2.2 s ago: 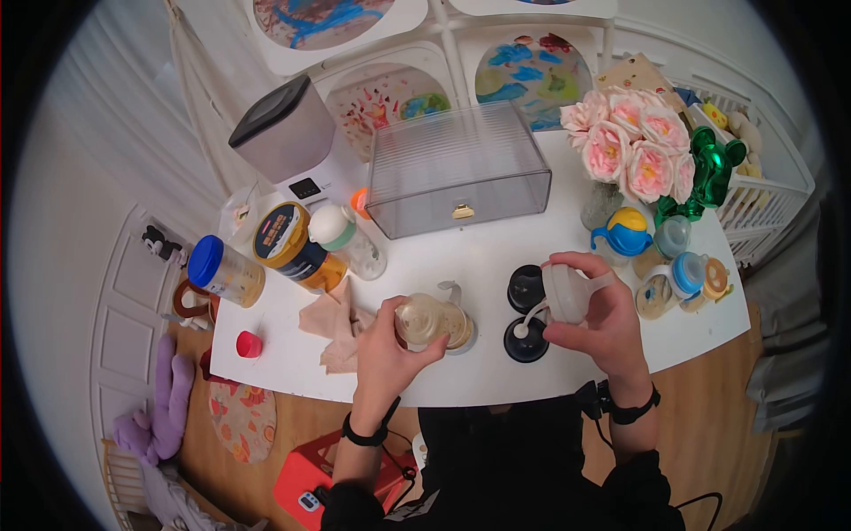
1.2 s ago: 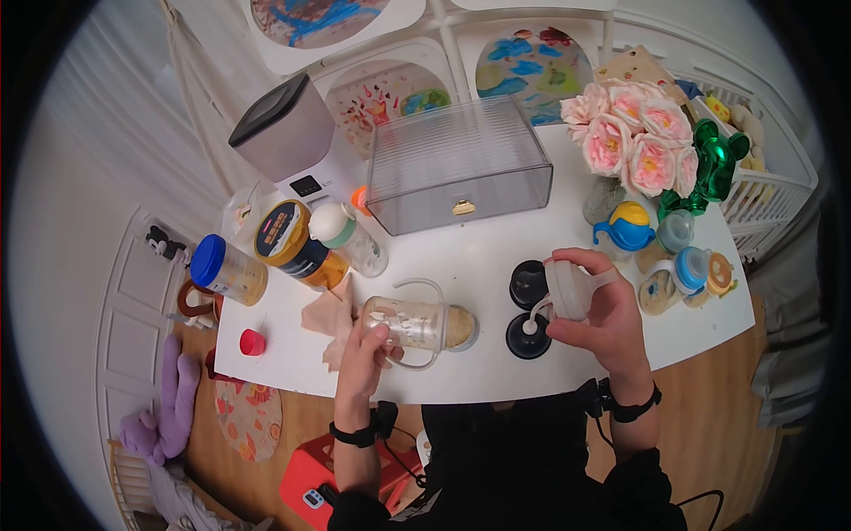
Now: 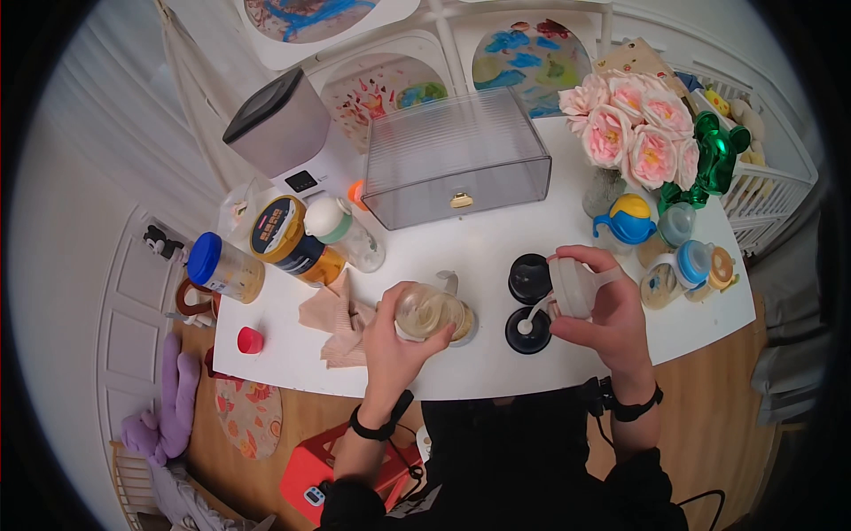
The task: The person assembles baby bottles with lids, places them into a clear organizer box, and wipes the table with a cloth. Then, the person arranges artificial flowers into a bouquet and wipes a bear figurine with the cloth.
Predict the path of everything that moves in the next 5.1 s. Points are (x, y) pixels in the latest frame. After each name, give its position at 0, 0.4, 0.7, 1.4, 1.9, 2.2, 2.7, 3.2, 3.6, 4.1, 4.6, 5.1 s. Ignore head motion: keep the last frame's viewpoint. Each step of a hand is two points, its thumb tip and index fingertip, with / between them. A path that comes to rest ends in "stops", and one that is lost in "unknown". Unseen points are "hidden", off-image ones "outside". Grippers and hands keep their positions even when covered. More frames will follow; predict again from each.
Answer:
clear baby bottle with white handles: (429, 312) (437, 303) (438, 314) (391, 301) (391, 280) (401, 291) (401, 307) (429, 313) (449, 313) (457, 306) (477, 271) (484, 270)
translucent white bottle lid with straw: (574, 287) (582, 283) (616, 270) (604, 284) (585, 301) stops
left hand: (448, 325)/(412, 287) (459, 323)/(425, 283) (461, 327)/(426, 283) (348, 287)/(381, 278) (369, 293)/(413, 298) (360, 296)/(404, 293) (403, 322)/(361, 276) (442, 340)/(388, 261) (425, 329)/(383, 256) (305, 350)/(326, 264) (343, 340)/(369, 302) (371, 339)/(392, 305)
right hand: (548, 331)/(560, 254) (554, 328)/(565, 251) (584, 315)/(604, 233) (586, 306)/(607, 256) (575, 332)/(592, 278) (571, 332)/(590, 275) (603, 340)/(635, 286) (458, 340)/(463, 273) (446, 342)/(456, 291) (451, 328)/(468, 282) (508, 256)/(476, 268) (501, 276)/(480, 263)

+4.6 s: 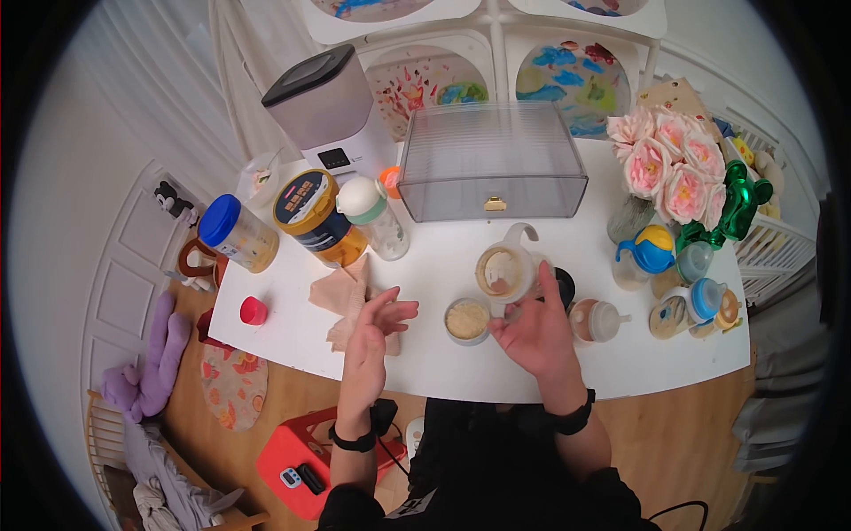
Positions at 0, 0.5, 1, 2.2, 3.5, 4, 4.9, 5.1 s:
clear baby bottle with white handles: (508, 275) (518, 275) (478, 318) (422, 314) (494, 295) (405, 310) (410, 344) (421, 347)
translucent white bottle lid with straw: (602, 321) (602, 321) (602, 321) (602, 321) (602, 321) (602, 321) (613, 319) (627, 300)
left hand: (370, 324)/(397, 289) (399, 327)/(419, 296) (401, 325)/(413, 299) (442, 338)/(394, 309) (444, 363)/(421, 314) (412, 322)/(360, 288) (433, 362)/(383, 307) (442, 366)/(396, 310)
right hand: (541, 265)/(507, 272) (535, 283)/(513, 267) (480, 340)/(488, 296) (499, 337)/(512, 289) (497, 307)/(535, 267) (501, 351)/(527, 311) (597, 320)/(620, 300) (609, 309)/(633, 275)

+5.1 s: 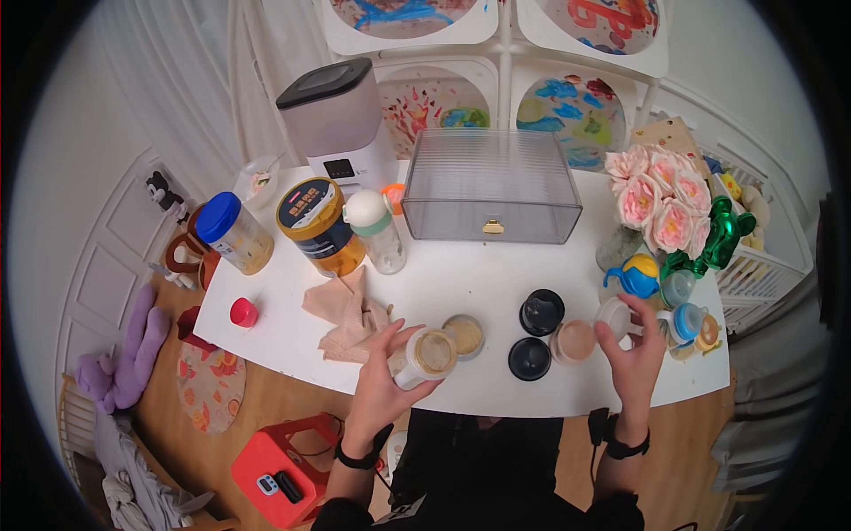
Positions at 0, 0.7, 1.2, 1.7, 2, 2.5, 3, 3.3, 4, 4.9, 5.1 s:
clear baby bottle with white handles: (422, 357) (475, 367) (470, 387) (476, 374) (485, 381) (490, 385) (470, 379) (469, 386) (434, 353) (405, 285) (401, 284)
translucent white bottle lid with straw: (616, 320) (588, 311) (520, 374) (521, 361) (532, 374) (537, 376) (512, 366) (512, 374) (472, 338) (390, 272) (390, 271)
left hand: (440, 377)/(401, 320) (490, 396)/(457, 320) (496, 413)/(476, 339) (505, 400)/(490, 346) (511, 413)/(488, 328) (517, 411)/(497, 328) (497, 395)/(471, 318) (493, 403)/(465, 325) (457, 375)/(432, 307) (402, 298)/(361, 248) (403, 304)/(358, 251)
right hand: (599, 327)/(622, 298) (564, 346)/(589, 263) (517, 406)/(508, 345) (503, 388)/(524, 335) (527, 403)/(531, 340) (531, 400)/(544, 348) (492, 401)/(502, 337) (487, 400)/(505, 336) (505, 401)/(534, 328) (674, 338)/(713, 309) (666, 330)/(708, 303)

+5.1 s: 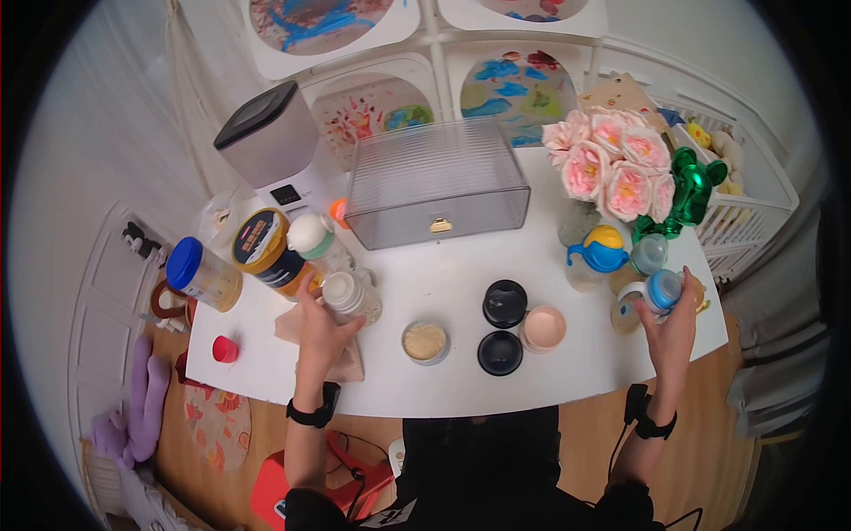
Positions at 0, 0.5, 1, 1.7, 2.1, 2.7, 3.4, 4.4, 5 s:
baby bottle with blue collar and clear cap: (650, 297) (645, 331) (527, 362) (496, 381) (593, 362) (641, 317) (635, 308) stops
left hand: (362, 319)/(310, 274) (365, 365)/(302, 317) (512, 418)/(494, 350) (469, 446)/(469, 386) (432, 376)/(399, 318) (442, 361)/(423, 315) (448, 373)/(432, 323) (427, 356)/(405, 308) (428, 379)/(410, 330)
right hand: (642, 302)/(685, 266) (646, 347)/(691, 304) (501, 384)/(538, 312) (512, 401)/(512, 331) (594, 381)/(630, 315) (630, 322)/(663, 289) (626, 311)/(655, 279) (622, 314)/(668, 279) (496, 370)/(502, 339)

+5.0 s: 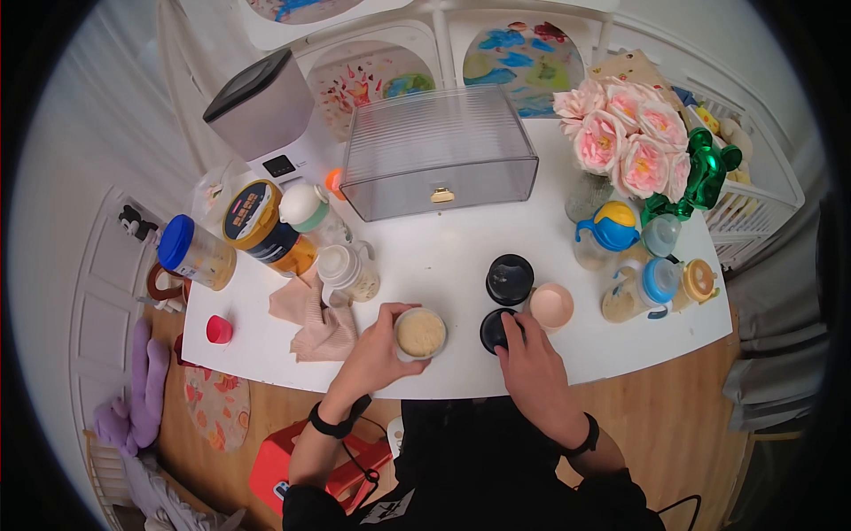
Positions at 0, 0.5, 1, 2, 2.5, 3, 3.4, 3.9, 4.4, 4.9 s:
small gray container of formula powder: (420, 333) (441, 361) (448, 376) (455, 395) (453, 377) (444, 365) (444, 391) (461, 362) (487, 355) (473, 322)
black domed lid with spout: (501, 331) (493, 339) (476, 370) (488, 394) (486, 363) (481, 355) (482, 398) (500, 341) (524, 325) (502, 300)
left hand: (428, 360)/(410, 307) (451, 390)/(446, 331) (478, 404)/(482, 341) (482, 427)/(498, 367) (482, 400)/(479, 336) (470, 382)/(466, 325) (469, 428)/(479, 372) (510, 372)/(471, 311) (536, 386)/(505, 319) (531, 337)/(473, 283)
right hand: (500, 352)/(508, 319) (509, 348)/(520, 319) (509, 380)/(487, 359) (505, 432)/(479, 372) (475, 405)/(488, 326) (463, 383)/(501, 330) (488, 432)/(468, 364) (470, 380)/(508, 307) (501, 347)/(513, 290) (472, 311)/(511, 270)

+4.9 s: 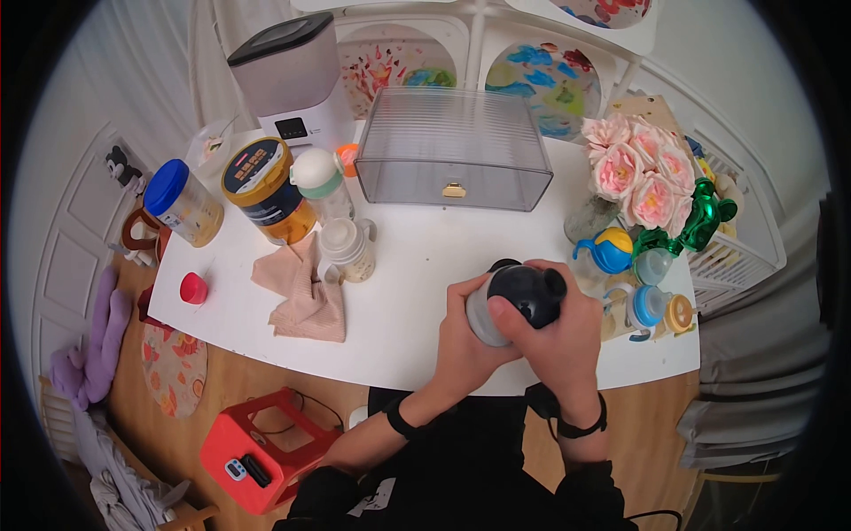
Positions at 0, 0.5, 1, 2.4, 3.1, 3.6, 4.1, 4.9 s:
small gray container of formula powder: (484, 316) (487, 296) (463, 301) (479, 329) (489, 346) (486, 348) (477, 333) (470, 345)
black domed lid with spout: (524, 296) (531, 273) (538, 274) (518, 318) (529, 340) (524, 346) (508, 325) (504, 345)
left hand: (531, 339)/(483, 279) (520, 323)/(487, 265) (482, 325)/(448, 274) (505, 363)/(510, 291) (500, 390)/(527, 314) (500, 392)/(530, 321) (511, 359)/(500, 291) (492, 388)/(508, 325)
right hand: (494, 303)/(530, 271) (504, 278)/(526, 251) (517, 277)/(529, 254) (536, 356)/(498, 291) (552, 374)/(513, 330) (547, 370)/(502, 339) (510, 361)/(496, 289) (527, 382)/(483, 330)

